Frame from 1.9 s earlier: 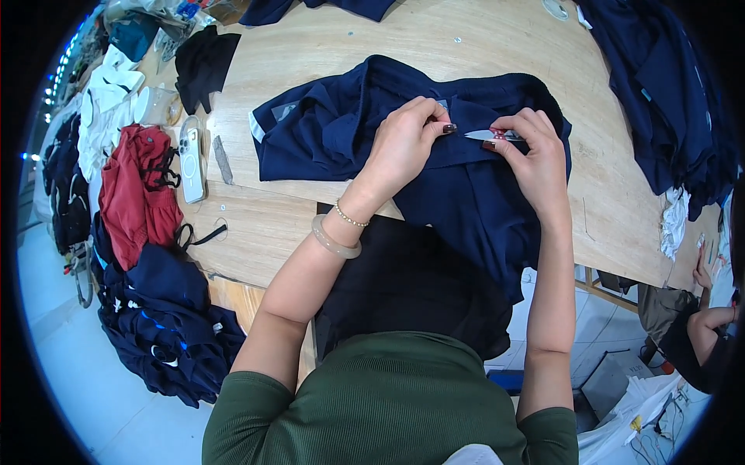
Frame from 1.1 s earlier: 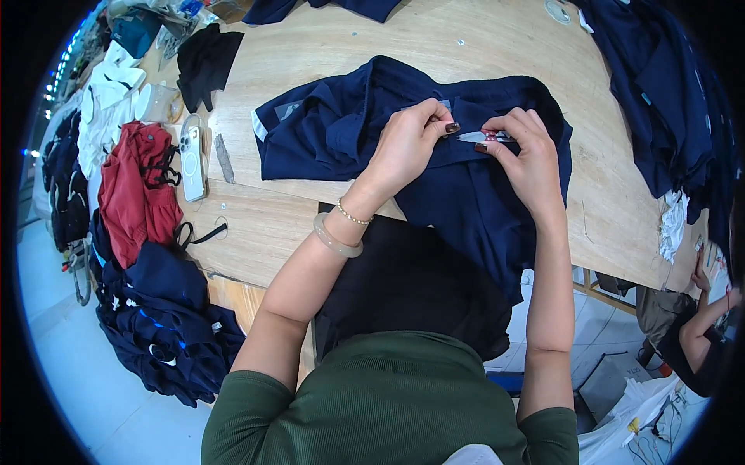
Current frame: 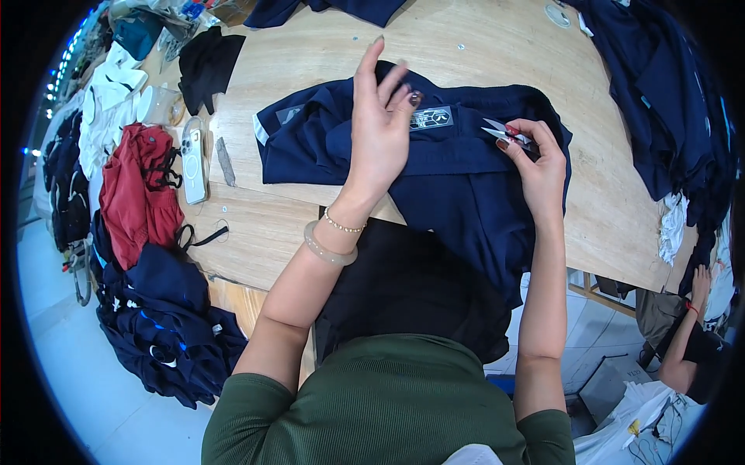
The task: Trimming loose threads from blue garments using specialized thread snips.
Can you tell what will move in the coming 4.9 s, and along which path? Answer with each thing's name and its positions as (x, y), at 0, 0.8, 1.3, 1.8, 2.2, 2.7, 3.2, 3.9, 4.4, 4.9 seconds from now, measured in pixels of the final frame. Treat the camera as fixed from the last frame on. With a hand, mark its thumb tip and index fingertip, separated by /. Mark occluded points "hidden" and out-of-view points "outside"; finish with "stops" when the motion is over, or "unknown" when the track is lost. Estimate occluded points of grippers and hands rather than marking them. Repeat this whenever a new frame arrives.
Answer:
red-handled thread snips: (510, 135) (491, 142) (489, 144) (489, 145) (523, 130) (524, 134) (502, 143) (507, 134) (493, 143) (493, 142)
left hand: (413, 87)/(404, 64) (452, 170)/(453, 135) (451, 170)/(452, 135) (452, 170)/(453, 135) (457, 165)/(455, 134) (452, 129)/(450, 126) (452, 125)/(452, 125) (454, 140)/(455, 135) (452, 137)/(449, 132) (453, 141)/(456, 135)
right hand: (504, 142)/(510, 129) (488, 152)/(493, 137) (484, 152)/(490, 137) (486, 155)/(491, 137) (520, 120)/(514, 111) (514, 136)/(517, 126) (497, 148)/(509, 139) (499, 140)/(507, 130) (490, 149)/(500, 139) (493, 148)/(501, 138)

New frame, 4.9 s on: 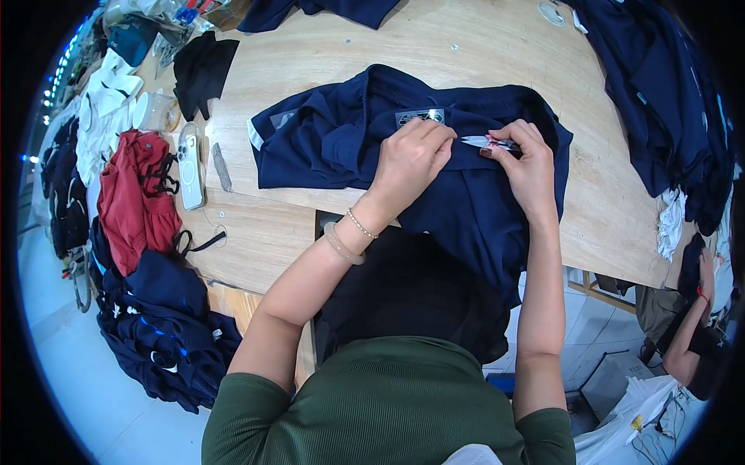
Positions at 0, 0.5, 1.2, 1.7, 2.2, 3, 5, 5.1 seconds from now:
navy blue shorts: (446, 169) (445, 169) (428, 145) (431, 147) (424, 144) (423, 146) (445, 147) (434, 132)
red-handled thread snips: (489, 143) (482, 143) (484, 145) (481, 193) (537, 165) (538, 162) (618, 130) (602, 135)
left hand: (448, 143)/(451, 137) (447, 139)/(448, 134) (438, 164)/(446, 164) (458, 156)/(472, 159) (455, 146)/(466, 145) (451, 144)/(466, 145) (423, 121)/(475, 134) (435, 137)/(464, 139)
right hand: (489, 149)/(498, 139) (480, 148)/(487, 138) (474, 148)/(473, 138) (493, 166)/(488, 153) (523, 171)/(547, 167) (522, 171)/(546, 163) (600, 108)/(600, 99) (585, 120)/(588, 104)

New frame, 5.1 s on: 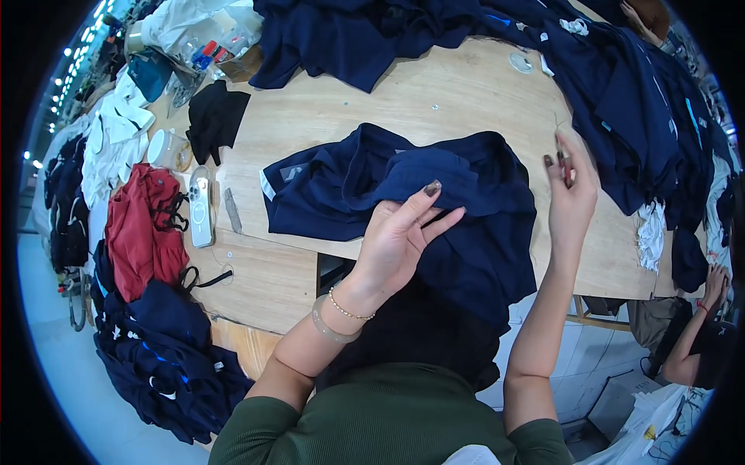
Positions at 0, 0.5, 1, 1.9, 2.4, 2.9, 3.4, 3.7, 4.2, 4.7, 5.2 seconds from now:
navy blue shorts: (421, 184) (424, 188) (419, 186) (416, 207) (423, 204) (430, 218) (434, 210) (435, 215) (430, 225) (433, 224) (439, 223)
red-handled thread snips: (566, 169) (530, 168) (505, 202) (583, 211) (534, 178) (610, 213) (590, 187) (508, 189) (535, 224) (531, 216) (504, 204)
left hand: (420, 187)/(443, 187) (437, 193)/(453, 198) (439, 186)/(452, 182) (323, 294)/(315, 302) (360, 162)/(350, 175) (264, 150)/(282, 143) (324, 140)/(319, 135) (432, 190)/(435, 178) (418, 208)/(417, 202) (463, 225)/(467, 207) (440, 181)/(442, 184)
right hand: (550, 158)/(552, 144) (503, 157)/(506, 161) (491, 212)/(518, 203) (568, 191)/(560, 202) (518, 176)/(521, 177) (605, 195)/(593, 184) (577, 182)/(571, 172) (501, 195)/(495, 194) (517, 217)/(505, 213) (514, 210)/(502, 206) (504, 211)/(512, 207)

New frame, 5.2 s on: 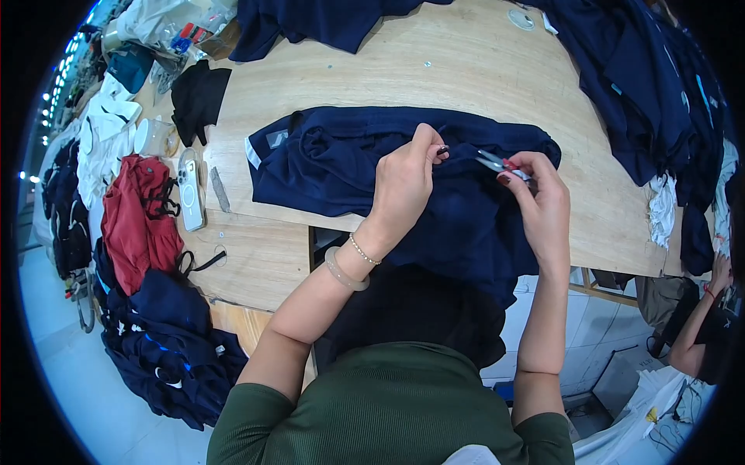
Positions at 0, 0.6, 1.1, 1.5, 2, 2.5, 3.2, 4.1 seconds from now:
navy blue shorts: (433, 188) (433, 187) (434, 186) (450, 185) (459, 184) (452, 184) stops
red-handled thread snips: (505, 166) (476, 165) (508, 155) (603, 200) (557, 195) (549, 187) stops
left hand: (433, 142)/(435, 145) (438, 140)/(435, 146) (422, 143)/(427, 144) (557, 172)/(546, 164) (527, 155)/(531, 160) (526, 163)/(527, 166) unknown
right hand: (506, 174)/(514, 169) (475, 168)/(487, 162) (509, 160)/(513, 152) (612, 201)/(599, 190) (566, 188)/(548, 195) (559, 177)/(542, 187) stops

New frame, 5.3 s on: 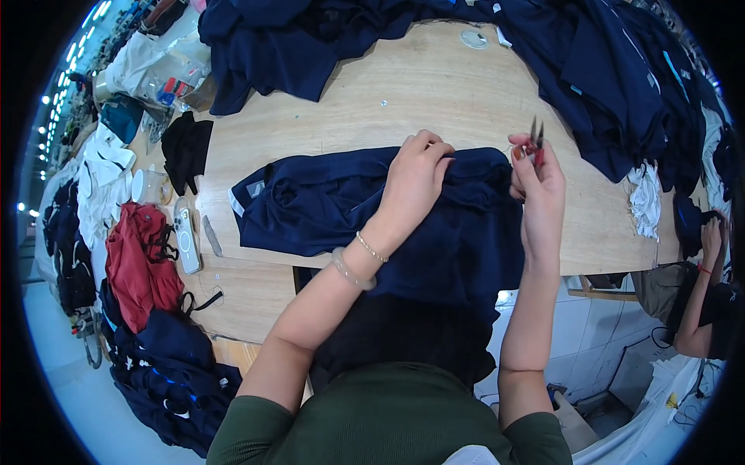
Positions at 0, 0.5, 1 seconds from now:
red-handled thread snips: (534, 146) (521, 156) (481, 178)
right hand: (516, 150)/(512, 141) (521, 155)/(510, 155) (478, 181)/(492, 180)

